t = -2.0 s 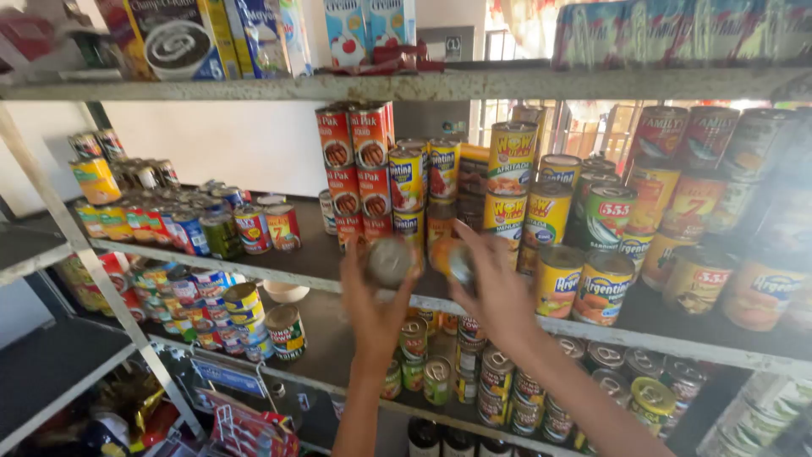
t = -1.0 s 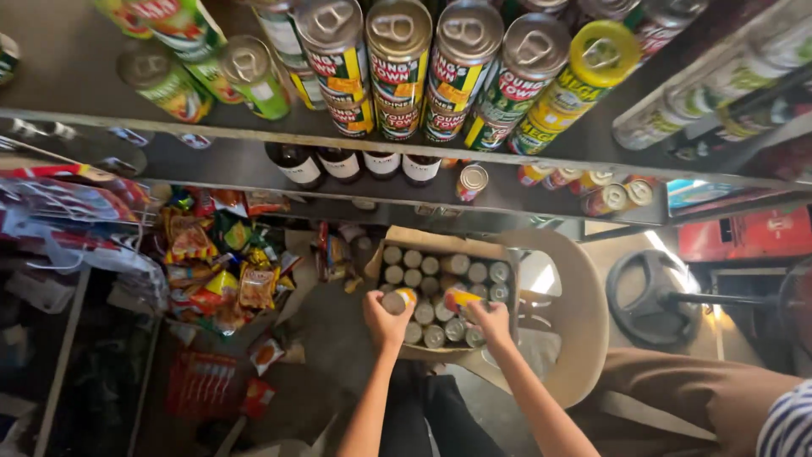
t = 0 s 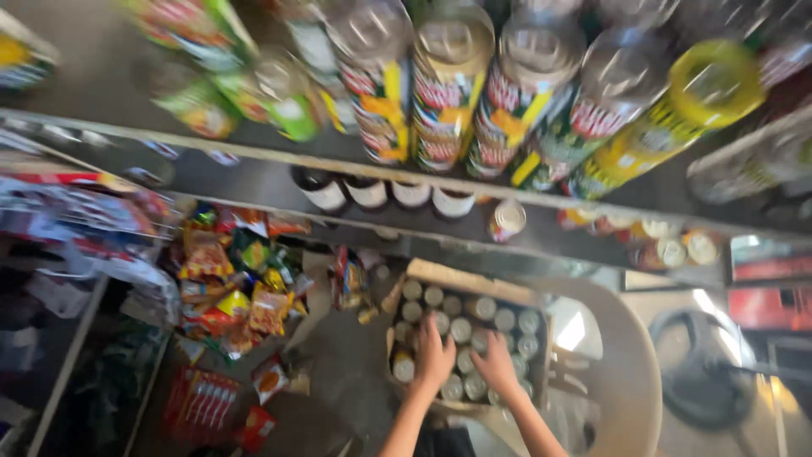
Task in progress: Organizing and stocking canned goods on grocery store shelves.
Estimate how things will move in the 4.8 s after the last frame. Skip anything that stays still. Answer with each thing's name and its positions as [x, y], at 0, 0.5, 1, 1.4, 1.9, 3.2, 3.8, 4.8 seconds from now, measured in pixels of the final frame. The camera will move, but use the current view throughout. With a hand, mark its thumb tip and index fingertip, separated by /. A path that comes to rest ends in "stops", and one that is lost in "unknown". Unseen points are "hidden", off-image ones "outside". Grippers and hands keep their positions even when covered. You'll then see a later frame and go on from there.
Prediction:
yellow Argentina corned beef can: hidden hidden hidden hidden hidden [500, 356] [467, 304] hidden
small yellow Argentina can: hidden hidden hidden hidden hidden [400, 354] [425, 294] hidden
left hand: [452, 335]/[434, 309] [351, 338]/[352, 304] unknown
right hand: [471, 352]/[487, 329] [454, 305]/[447, 270] unknown

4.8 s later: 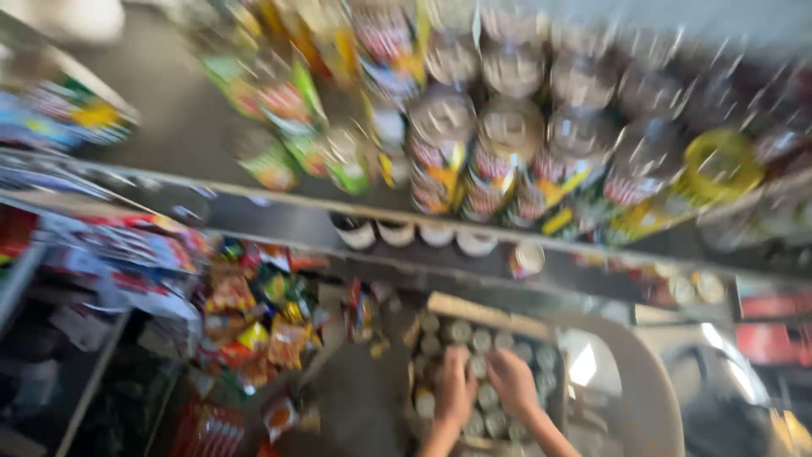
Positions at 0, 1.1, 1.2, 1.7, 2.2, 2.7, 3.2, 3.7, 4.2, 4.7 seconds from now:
yellow Argentina corned beef can: outside outside outside outside outside outside outside [513, 230] [532, 369] [474, 329]
left hand: [472, 370]/[465, 346] outside outside outside outside outside unknown
right hand: [488, 362]/[490, 354] outside unknown

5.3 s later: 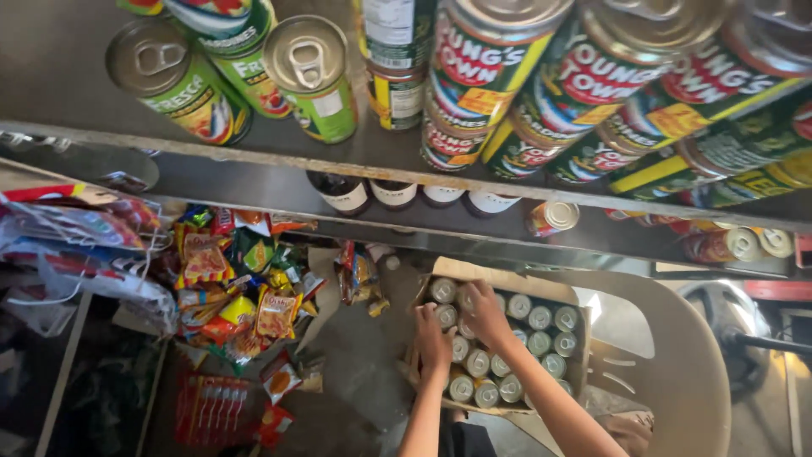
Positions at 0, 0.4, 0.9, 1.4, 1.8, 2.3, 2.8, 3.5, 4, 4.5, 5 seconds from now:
left hand: [455, 327]/[435, 304] [491, 335]/[464, 315] outside unknown
right hand: [463, 312]/[460, 287] [516, 357]/[517, 341] outside unknown

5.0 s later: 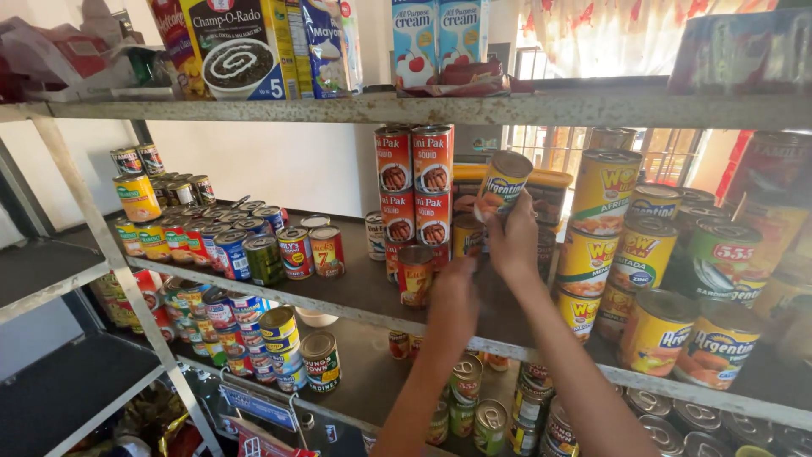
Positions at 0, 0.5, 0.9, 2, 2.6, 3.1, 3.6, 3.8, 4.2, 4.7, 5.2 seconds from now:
small Argentina meat loaf can: [502, 187] [509, 191] [521, 195] [468, 194] [470, 190] [474, 192] [477, 193] [477, 193] [469, 192] [469, 190] [471, 200]
left hand: [466, 279]/[472, 260] [493, 226]/[478, 216] [504, 228]/[482, 228] [485, 268]/[482, 244] [483, 261]/[482, 234] [480, 268]/[477, 248] [478, 248]/[463, 223] [471, 231]/[474, 215] [457, 228]/[470, 224] [451, 233]/[456, 226] [470, 243]/[500, 253]
right hand: [489, 214]/[513, 188] [497, 217]/[522, 185] [500, 218]/[526, 198] [466, 211]/[473, 197] [468, 210]/[480, 193] [468, 219]/[483, 201] [468, 224]/[484, 220] [469, 226]/[479, 218] [462, 225]/[477, 221] [459, 224]/[475, 220] [519, 252]/[538, 229]

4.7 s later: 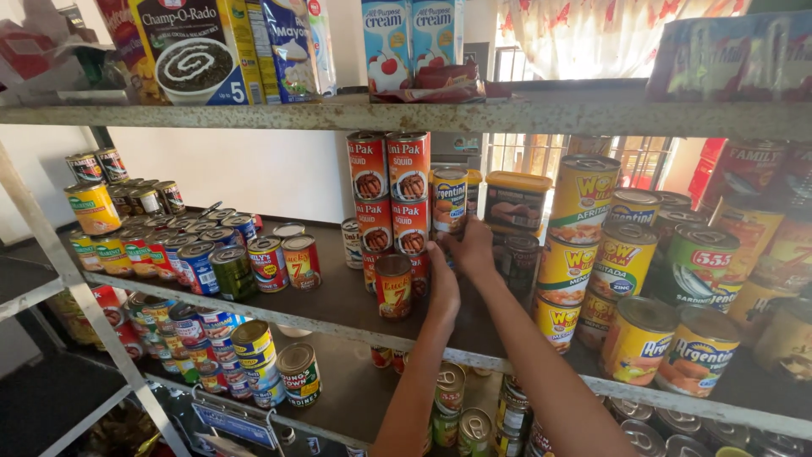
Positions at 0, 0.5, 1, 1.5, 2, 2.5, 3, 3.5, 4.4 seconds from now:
green Young's Town sardine can: hidden hidden [486, 291] outside outside outside outside outside outside
left hand: [431, 245]/[437, 237] [452, 253]/[484, 263] [453, 280]/[469, 269] outside outside outside outside outside outside/[712, 442]
right hand: [440, 235]/[456, 230] [503, 266]/[522, 241] [501, 309]/[500, 276] outside outside outside outside outside outside

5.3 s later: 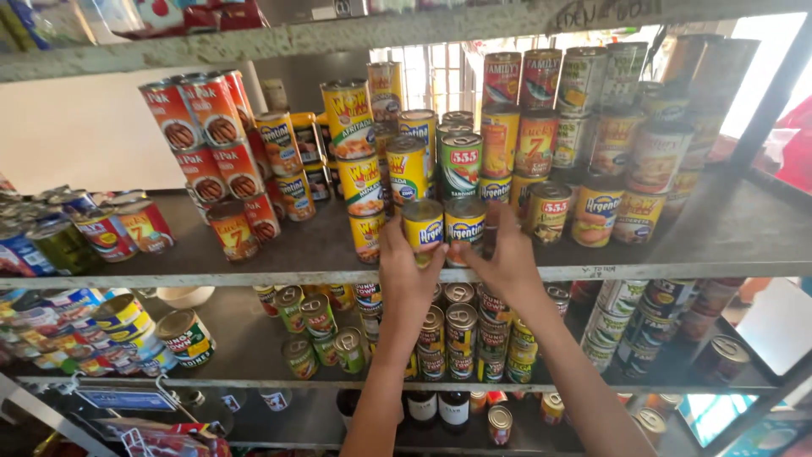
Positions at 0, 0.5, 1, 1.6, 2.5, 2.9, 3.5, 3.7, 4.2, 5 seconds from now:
large yellow Argentina meat loaf can: [422, 231] [416, 236] [288, 233] [299, 234] [305, 238] [307, 240] [300, 234] [301, 221] [294, 202] [288, 208]
large Argentina tocino meat loaf can: [466, 228] [464, 234] [371, 231] [267, 172] [284, 175] [286, 175] [286, 171] [286, 163] [278, 158] [275, 157]
left hand: [443, 246]/[405, 211] [425, 250]/[393, 216] [293, 245]/[266, 211] [294, 230]/[268, 202] [283, 218]/[271, 201] [284, 218]/[277, 203] [276, 207]/[269, 196] [279, 197]/[270, 190] [270, 197]/[265, 200] [263, 223]/[258, 215]
right hand: [455, 240]/[493, 198] [450, 264]/[471, 217] [344, 258]/[375, 194] [240, 187]/[258, 150] [264, 188]/[276, 160] [262, 210]/[271, 177] [290, 222]/[295, 195] [291, 208]/[292, 190] [286, 205]/[292, 183] [290, 219]/[296, 196]

